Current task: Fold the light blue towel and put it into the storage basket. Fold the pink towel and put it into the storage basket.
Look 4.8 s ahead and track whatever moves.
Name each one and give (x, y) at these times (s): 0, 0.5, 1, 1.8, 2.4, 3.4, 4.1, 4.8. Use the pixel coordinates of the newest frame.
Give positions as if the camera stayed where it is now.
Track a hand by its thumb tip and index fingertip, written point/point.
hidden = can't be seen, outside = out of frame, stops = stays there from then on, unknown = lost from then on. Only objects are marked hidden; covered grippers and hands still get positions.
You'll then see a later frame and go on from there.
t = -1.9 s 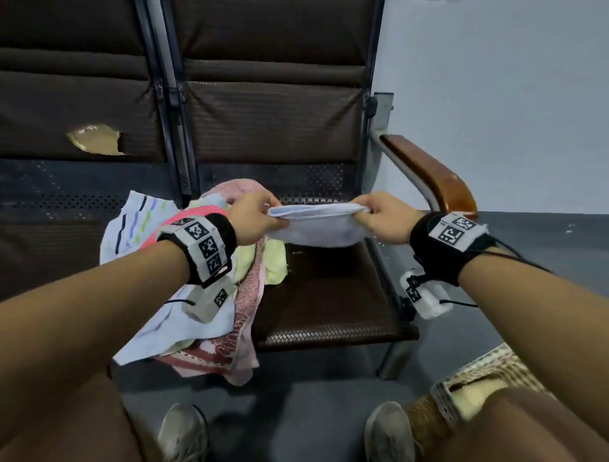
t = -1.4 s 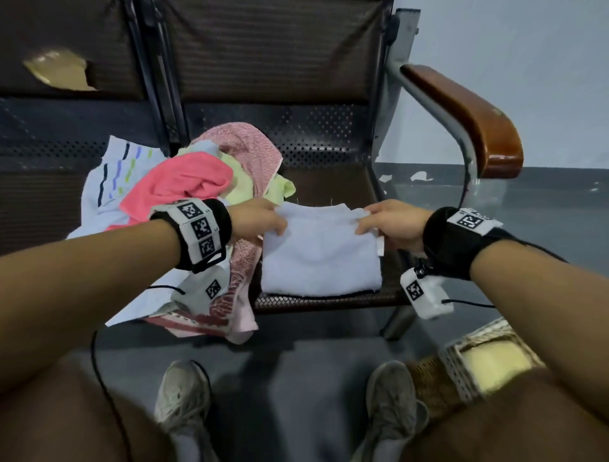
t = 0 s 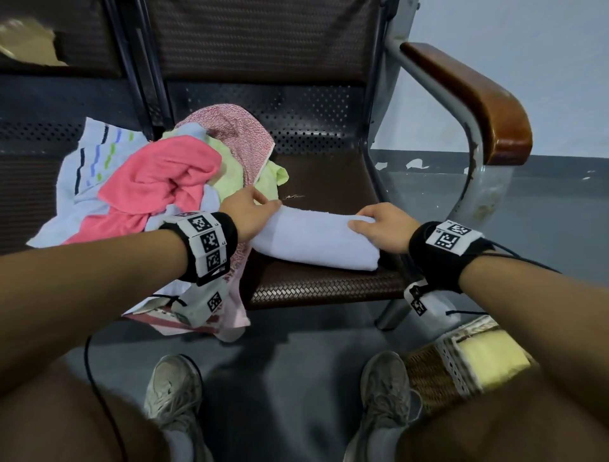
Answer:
light blue towel: (317, 238) (321, 245) (346, 227) (544, 361) (504, 363) hidden hidden hidden
pink towel: (152, 183) (152, 183) (152, 183) (152, 183) (152, 183) (152, 183) (159, 178) (233, 177)
left hand: (278, 200)/(267, 208) (297, 227)/(270, 235) (366, 168)/(342, 142) (528, 351)/(507, 339) (500, 352)/(474, 345) (211, 232)/(194, 205) (190, 220)/(180, 232) (208, 139)/(200, 155)
right hand: (350, 220)/(352, 227) (350, 226)/(363, 237) (346, 200)/(348, 190) (580, 358)/(566, 353) (519, 353)/(521, 362) (243, 223)/(240, 222) (186, 198)/(200, 208) (290, 155)/(296, 155)

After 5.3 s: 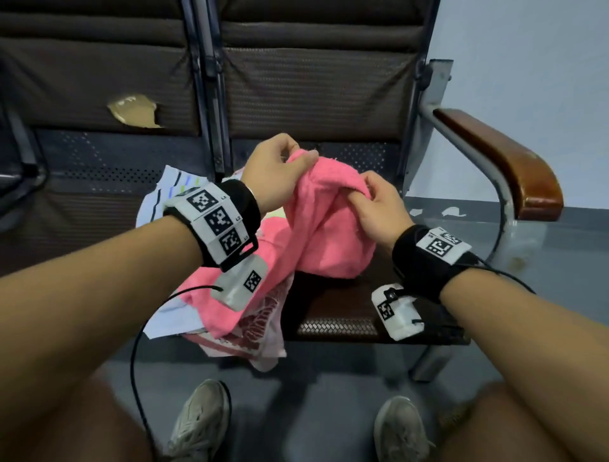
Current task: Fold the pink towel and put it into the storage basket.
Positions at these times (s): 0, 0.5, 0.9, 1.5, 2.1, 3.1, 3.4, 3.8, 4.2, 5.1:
pink towel: (314, 229) (301, 241) (310, 259) (299, 256) (298, 250) (306, 247) (304, 248) (313, 247) (323, 228) (322, 179)
left hand: (316, 152)/(298, 162) (288, 165)/(290, 186) (307, 207)/(298, 218) (289, 164)/(276, 167) (294, 161)/(296, 166) (213, 182)/(225, 177) (215, 187)/(227, 178) (227, 196)/(235, 187) (237, 167)/(237, 174) (334, 68)/(337, 110)
right hand: (346, 191)/(348, 191) (322, 215)/(317, 231) (340, 178)/(341, 187) (341, 222)/(322, 236) (314, 219)/(318, 234) (360, 222)/(365, 238) (355, 226)/(368, 246) (370, 213)/(387, 223) (413, 206)/(396, 211) (353, 74)/(342, 99)

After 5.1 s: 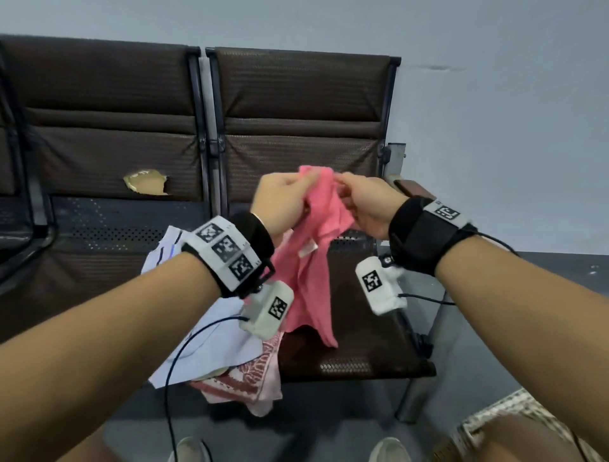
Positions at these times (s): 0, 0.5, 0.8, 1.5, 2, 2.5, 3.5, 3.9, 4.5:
pink towel: (309, 248) (328, 272) (338, 265) (324, 327) (319, 306) (318, 309) (327, 321) (359, 320) (588, 437)
left hand: (314, 175)/(318, 201) (310, 218)/(320, 215) (314, 185)/(317, 186) (295, 330)/(293, 330) (294, 279)/(293, 278) (301, 344)/(309, 311) (309, 304)/(292, 307) (375, 273)/(369, 256) (556, 441)/(534, 418)
right hand: (327, 178)/(320, 193) (337, 205)/(316, 201) (357, 213)/(370, 213) (349, 345)/(359, 349) (349, 291)/(344, 288) (329, 347)/(327, 311) (351, 314)/(353, 318) (367, 293)/(366, 282) (598, 417)/(588, 416)

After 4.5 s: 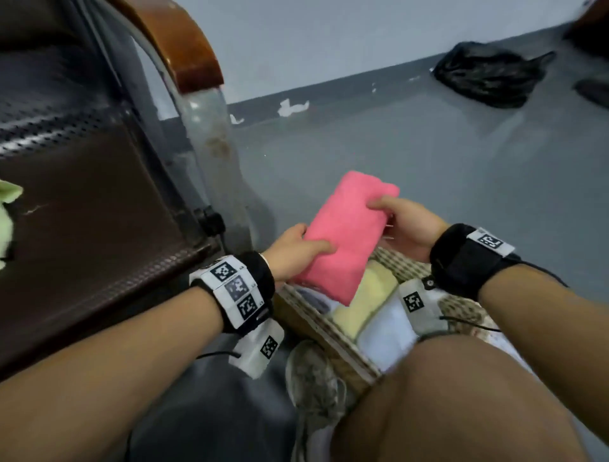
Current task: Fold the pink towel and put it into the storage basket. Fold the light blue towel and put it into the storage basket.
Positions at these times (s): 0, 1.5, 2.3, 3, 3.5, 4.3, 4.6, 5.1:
pink towel: (347, 235) (302, 295) hidden hidden hidden hidden hidden hidden
left hand: (337, 248)/(324, 236) (61, 209)/(68, 205) outside outside outside outside outside outside
right hand: (365, 208)/(362, 211) (76, 198)/(91, 208) outside outside outside outside outside outside

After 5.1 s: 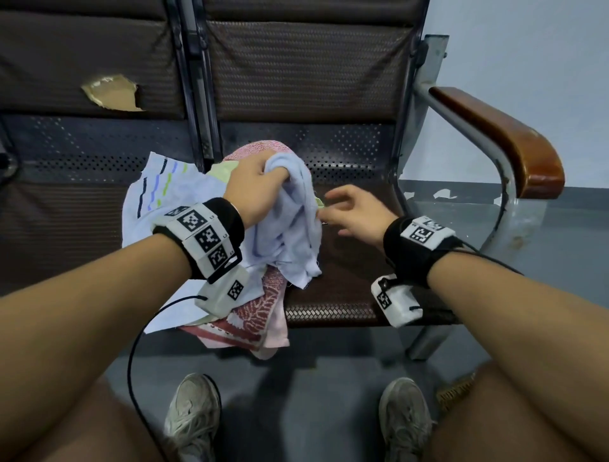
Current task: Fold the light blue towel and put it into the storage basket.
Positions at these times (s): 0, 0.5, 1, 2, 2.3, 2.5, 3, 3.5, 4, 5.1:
light blue towel: (287, 221) (300, 245) (310, 234) (326, 213) (328, 230) (327, 228) (326, 224) (321, 222) (319, 225) (337, 175)
left hand: (283, 171)/(295, 178) (318, 215)/(307, 181) (275, 172)/(292, 152) (272, 156)/(279, 153) (254, 169)/(269, 168) (254, 167)/(264, 153) (239, 183)/(259, 168) (245, 169)/(250, 167) (250, 194)/(247, 192) (201, 52)/(205, 86)
right hand: (315, 211)/(323, 202) (323, 188)/(311, 188) (360, 198)/(368, 215) (362, 169)/(352, 180) (352, 227)/(364, 224) (353, 227)/(375, 234) (374, 203)/(367, 210) (377, 187)/(393, 208) (392, 191)/(385, 192) (450, 68)/(430, 78)

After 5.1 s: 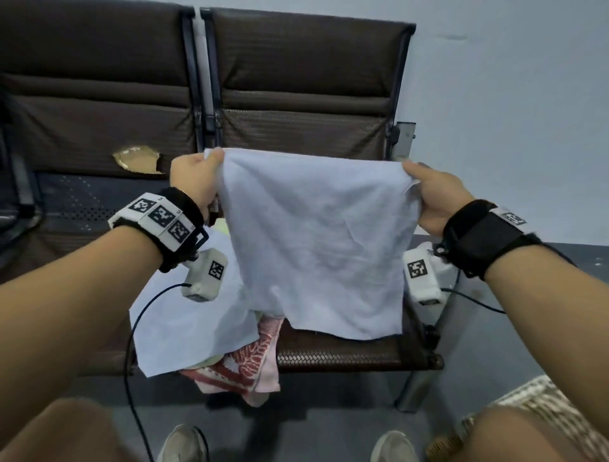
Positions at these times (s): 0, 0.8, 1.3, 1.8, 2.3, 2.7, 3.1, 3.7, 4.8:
light blue towel: (319, 243) (325, 250) (336, 259) (334, 224) (330, 315) (325, 303) (323, 301) (331, 307) (358, 296)
left hand: (222, 149)/(222, 171) (303, 207)/(301, 206) (304, 179)/(298, 177) (302, 220)/(300, 214) (301, 289)/(301, 291) (297, 269)/(294, 260) (304, 334)/(305, 298) (301, 283)/(295, 289) (360, 278)/(343, 263)
right hand: (403, 164)/(391, 168) (342, 187)/(325, 189) (372, 171)/(368, 176) (370, 210)/(362, 216) (361, 297)/(357, 302) (348, 269)/(349, 266) (337, 338)/(336, 299) (362, 293)/(369, 306) (361, 268)/(360, 262)

